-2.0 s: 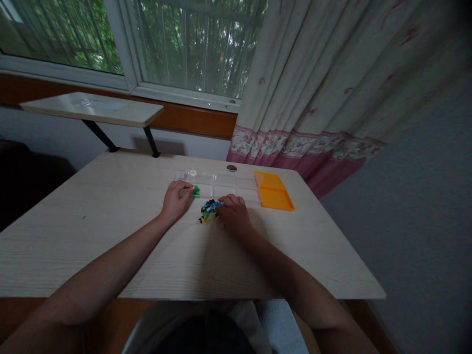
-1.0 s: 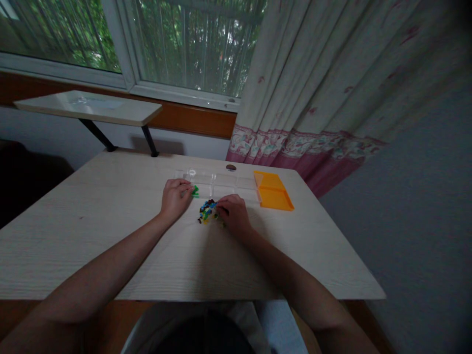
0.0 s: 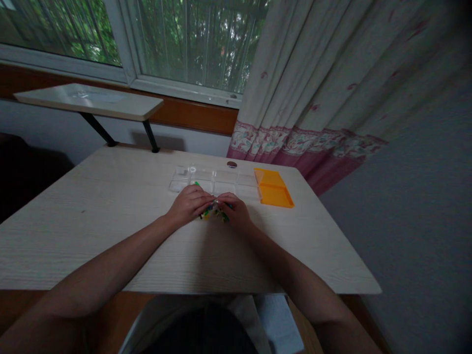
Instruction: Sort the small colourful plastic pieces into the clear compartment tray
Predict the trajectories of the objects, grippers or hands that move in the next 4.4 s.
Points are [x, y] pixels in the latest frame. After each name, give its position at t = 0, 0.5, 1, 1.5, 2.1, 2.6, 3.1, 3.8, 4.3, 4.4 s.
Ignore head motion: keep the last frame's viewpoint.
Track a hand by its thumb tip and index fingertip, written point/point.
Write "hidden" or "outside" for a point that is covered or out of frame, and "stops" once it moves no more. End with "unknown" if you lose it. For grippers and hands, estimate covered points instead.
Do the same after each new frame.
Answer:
small green plastic piece: [215, 201] [215, 200] [198, 189] [195, 185] [195, 185] hidden hidden hidden hidden hidden
small green plastic piece: hidden hidden hidden hidden hidden hidden [218, 200] [216, 200] [202, 191] [199, 188]
left hand: [211, 205]/[216, 200] [211, 205]/[217, 199] [199, 188]/[200, 188] [195, 184]/[194, 185] [196, 185]/[196, 187] [195, 184]/[196, 185] [213, 204]/[219, 197] [213, 204]/[215, 200] [203, 191]/[203, 191] [200, 188]/[200, 188]
right hand: [217, 202]/[214, 204] [217, 202]/[212, 205] [224, 200]/[222, 201] [222, 207]/[221, 206] [221, 206]/[220, 205] [219, 204]/[218, 204] [218, 200]/[218, 202] [218, 200]/[215, 204] [226, 202]/[224, 203] [226, 204]/[225, 204]

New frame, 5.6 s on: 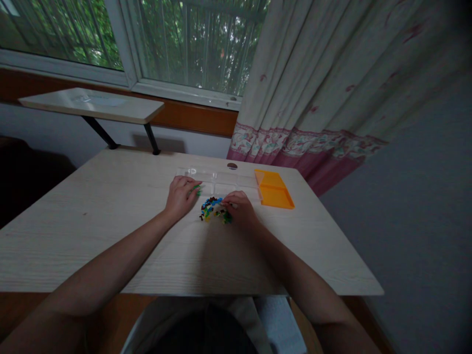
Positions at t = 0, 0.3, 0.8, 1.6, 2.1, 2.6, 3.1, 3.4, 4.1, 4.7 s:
small green plastic piece: hidden [219, 201] [217, 202] [196, 186] hidden hidden hidden hidden hidden hidden
left hand: [198, 189]/[202, 184] [215, 208]/[219, 201] [214, 208]/[217, 203] [196, 186]/[195, 190] [193, 186]/[194, 183] [195, 187]/[199, 183] [197, 190]/[202, 186] stops
right hand: [222, 203]/[222, 205] [218, 204]/[218, 206] [218, 204]/[216, 207] [225, 197]/[221, 199] [227, 196]/[221, 198] [220, 204]/[218, 205] [214, 214]/[209, 212] [210, 217]/[206, 215] [210, 220]/[208, 214] [214, 212]/[211, 211]

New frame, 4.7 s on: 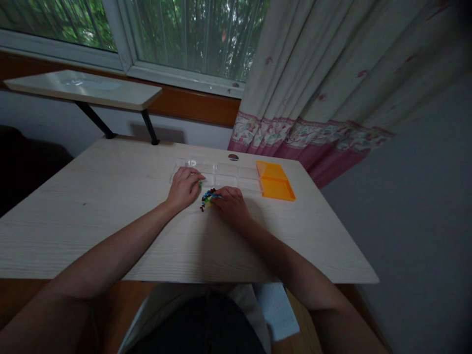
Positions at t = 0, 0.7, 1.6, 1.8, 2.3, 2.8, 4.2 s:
small green plastic piece: hidden hidden [216, 196] [217, 194] [215, 193] [212, 192] [206, 188]
left hand: [198, 182]/[205, 179] [199, 183]/[206, 180] [213, 198]/[218, 193] [214, 199]/[218, 194] [214, 197]/[216, 195] [211, 194]/[213, 194] [207, 189]/[208, 189]
right hand: [214, 203]/[211, 202] [212, 204]/[207, 201] [218, 196]/[217, 193] [220, 195]/[217, 192] [219, 196]/[215, 193] [218, 197]/[212, 190] [224, 207]/[221, 205]

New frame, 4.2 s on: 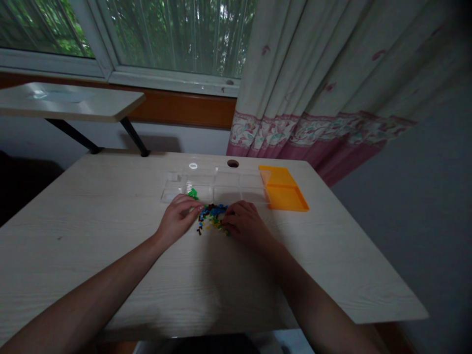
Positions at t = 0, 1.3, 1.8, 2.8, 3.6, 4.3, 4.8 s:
small green plastic piece: [202, 206] [198, 203] [188, 194] hidden hidden hidden hidden
left hand: [202, 208]/[204, 208] [197, 203]/[198, 202] [187, 195]/[188, 193] [208, 224]/[210, 220] [203, 210]/[203, 208] stops

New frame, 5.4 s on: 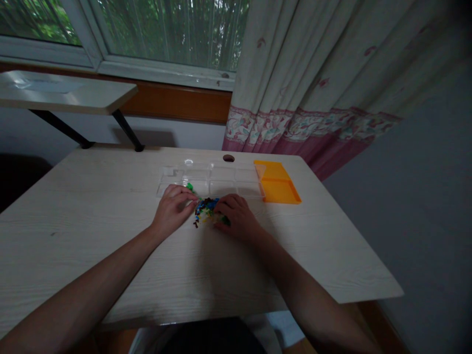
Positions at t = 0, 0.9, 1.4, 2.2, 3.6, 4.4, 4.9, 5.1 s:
small green plastic piece: hidden hidden hidden hidden [210, 209] [209, 205] [187, 189] [187, 188]
left hand: [196, 201]/[197, 200] [197, 202]/[198, 201] [198, 202]/[198, 201] [196, 200]/[196, 199] [208, 215]/[213, 206] [204, 210]/[209, 202] [188, 190]/[187, 188] [188, 189]/[186, 188]
right hand: [213, 226]/[214, 212] [215, 217]/[215, 212] [215, 215]/[214, 212] [217, 213]/[215, 211] [214, 211]/[210, 210] [213, 209]/[206, 208] [215, 214]/[213, 213] [213, 215]/[212, 214]

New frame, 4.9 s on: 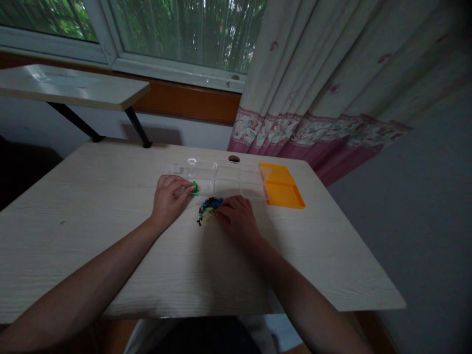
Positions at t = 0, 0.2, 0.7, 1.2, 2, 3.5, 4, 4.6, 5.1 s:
small green plastic piece: hidden hidden hidden hidden hidden [214, 205] [212, 201] [193, 186] [192, 185]
left hand: [194, 188]/[193, 186] [193, 187]/[192, 186] [191, 187]/[193, 184] [191, 187]/[193, 183] [191, 188]/[194, 183] [212, 209]/[212, 205] [210, 205]/[211, 202] [193, 186]/[191, 186] [191, 185]/[192, 184]
right hand: [218, 213]/[216, 213] [217, 214]/[215, 213] [218, 212]/[216, 213] [220, 212]/[218, 212] [214, 213]/[213, 211] [215, 204]/[216, 205] [217, 203]/[213, 204] [223, 210]/[219, 208] [218, 213]/[217, 213]

